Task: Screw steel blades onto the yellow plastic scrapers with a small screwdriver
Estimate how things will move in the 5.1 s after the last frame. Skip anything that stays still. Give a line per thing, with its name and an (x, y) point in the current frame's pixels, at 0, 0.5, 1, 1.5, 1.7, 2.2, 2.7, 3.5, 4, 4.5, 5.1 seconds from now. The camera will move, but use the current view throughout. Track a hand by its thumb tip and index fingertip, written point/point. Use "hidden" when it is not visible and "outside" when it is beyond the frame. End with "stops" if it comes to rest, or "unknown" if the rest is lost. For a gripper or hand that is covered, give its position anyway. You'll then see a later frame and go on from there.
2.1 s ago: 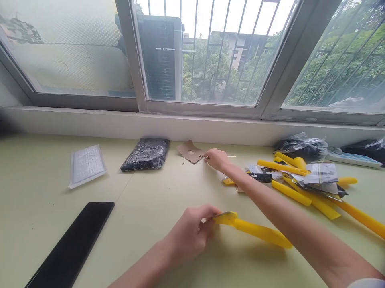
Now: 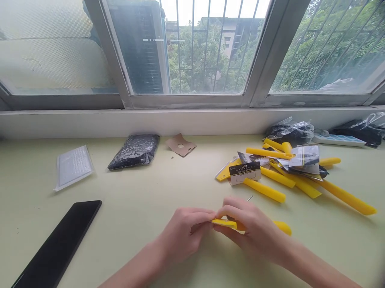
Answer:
yellow plastic scraper with steel blade: (236, 226) (213, 195) (202, 196) (203, 197) (203, 196) (201, 194) stops
small screwdriver: (245, 203) (208, 140) (173, 147) (176, 147) (181, 148) (202, 182) (198, 187) stops
tiny metal screw: (172, 158) (172, 158) (172, 158) (174, 157) (176, 161) (192, 198) (190, 203) stops
left hand: (211, 223)/(224, 228) (197, 196)/(199, 205) (191, 195)/(192, 208) (190, 195)/(190, 206) (188, 201)/(191, 208) (187, 210)/(194, 208) stops
right hand: (218, 225)/(219, 224) (208, 124)/(199, 139) (169, 134)/(175, 146) (173, 134)/(178, 145) (183, 133)/(185, 146) (209, 164)/(207, 179) (204, 168)/(203, 185) (205, 169)/(204, 185) (204, 173)/(203, 189) (203, 173)/(203, 189) (205, 170)/(205, 186)

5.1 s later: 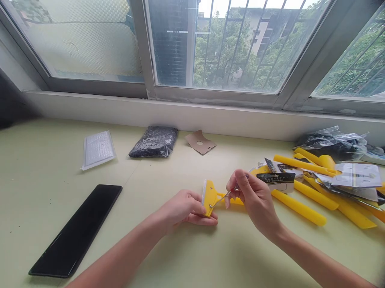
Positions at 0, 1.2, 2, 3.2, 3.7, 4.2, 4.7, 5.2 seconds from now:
yellow plastic scraper with steel blade: (221, 198) (221, 199) (221, 198) (237, 199) (224, 201) (225, 199) (225, 197) (222, 200)
small screwdriver: (229, 192) (229, 192) (229, 192) hidden (229, 201) (227, 199) (234, 187) (222, 193)
right hand: (238, 173)/(234, 190) (237, 177)/(233, 193) (240, 174)/(235, 190) (215, 208)/(209, 217) (213, 201)/(212, 210) (213, 203)/(214, 206) (238, 171)/(228, 186) (224, 180)/(225, 198)

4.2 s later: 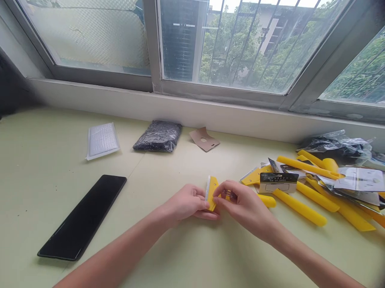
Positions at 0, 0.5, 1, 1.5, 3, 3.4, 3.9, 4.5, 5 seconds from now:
yellow plastic scraper with steel blade: (229, 195) (229, 193) (225, 195) (226, 196) (218, 195) (219, 193) (224, 195) (219, 195) (236, 193)
small screwdriver: (230, 195) (242, 182) (228, 188) (228, 189) (220, 189) (228, 189) (227, 190) (224, 192) (225, 193)
right hand: (217, 198)/(217, 201) (247, 167)/(235, 182) (231, 175)/(231, 193) (231, 175)/(230, 193) (227, 185)/(214, 177) (225, 186)/(218, 174) (234, 183)/(217, 168) (225, 190)/(218, 179) (221, 194)/(223, 192)

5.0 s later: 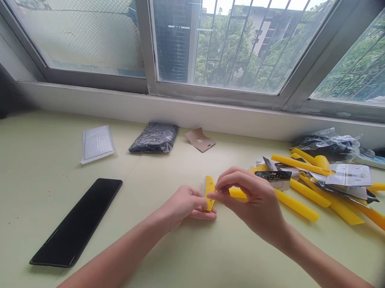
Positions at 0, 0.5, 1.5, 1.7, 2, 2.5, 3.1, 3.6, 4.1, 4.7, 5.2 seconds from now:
yellow plastic scraper with steel blade: (232, 193) (220, 195) (217, 195) (235, 194) (231, 193) (224, 195) (217, 195) (216, 193) (229, 197) (224, 191) (176, 143)
small screwdriver: (219, 193) (219, 191) (221, 191) (221, 191) (221, 188) (223, 187) (225, 189) (226, 189) (225, 193) hidden hidden
tiny metal screw: (211, 202) (210, 200) (212, 201) (213, 202) (214, 201) (217, 199) (219, 200) hidden hidden hidden hidden
left hand: (210, 208)/(212, 207) (211, 208)/(211, 208) (212, 207)/(213, 208) (213, 207)/(212, 207) (215, 207)/(211, 207) (213, 205)/(212, 207) (216, 205)/(210, 210) (216, 206)/(212, 210) (217, 198)/(209, 199) (224, 190)/(212, 192) (169, 148)/(161, 153)
right hand: (216, 194)/(217, 192) (225, 187)/(214, 182) (217, 189)/(218, 190) (212, 192)/(220, 195) (211, 187)/(215, 188) (224, 181)/(219, 185) (220, 184)/(226, 188) (219, 184)/(229, 195) (217, 188)/(216, 205) (203, 142)/(211, 146) (212, 140)/(216, 144)

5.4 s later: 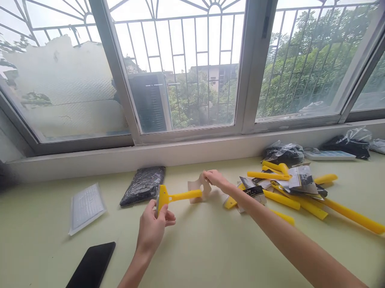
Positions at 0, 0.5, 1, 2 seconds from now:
yellow plastic scraper with steel blade: (176, 197) (187, 204) (215, 206) (215, 218)
folded cardboard packaging card: (199, 188) (213, 199) (187, 208) (206, 214)
left hand: (172, 202)/(165, 208) (186, 211)/(179, 217) (201, 219)/(194, 225) (203, 230)/(199, 239)
right hand: (205, 177)/(209, 180) (208, 186)/(214, 188) (190, 213)/(194, 218) (203, 234)/(204, 216)

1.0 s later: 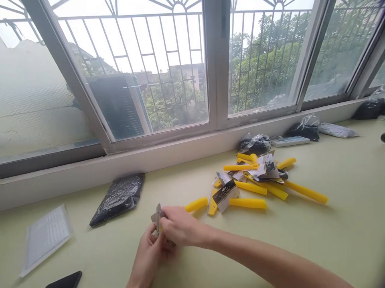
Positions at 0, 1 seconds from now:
yellow plastic scraper with steel blade: (189, 209) (190, 221)
folded cardboard packaging card: (158, 218) (179, 217)
left hand: (174, 225)/(170, 232) (175, 237)/(174, 246)
right hand: (163, 221)/(167, 226) (178, 241)/(179, 221)

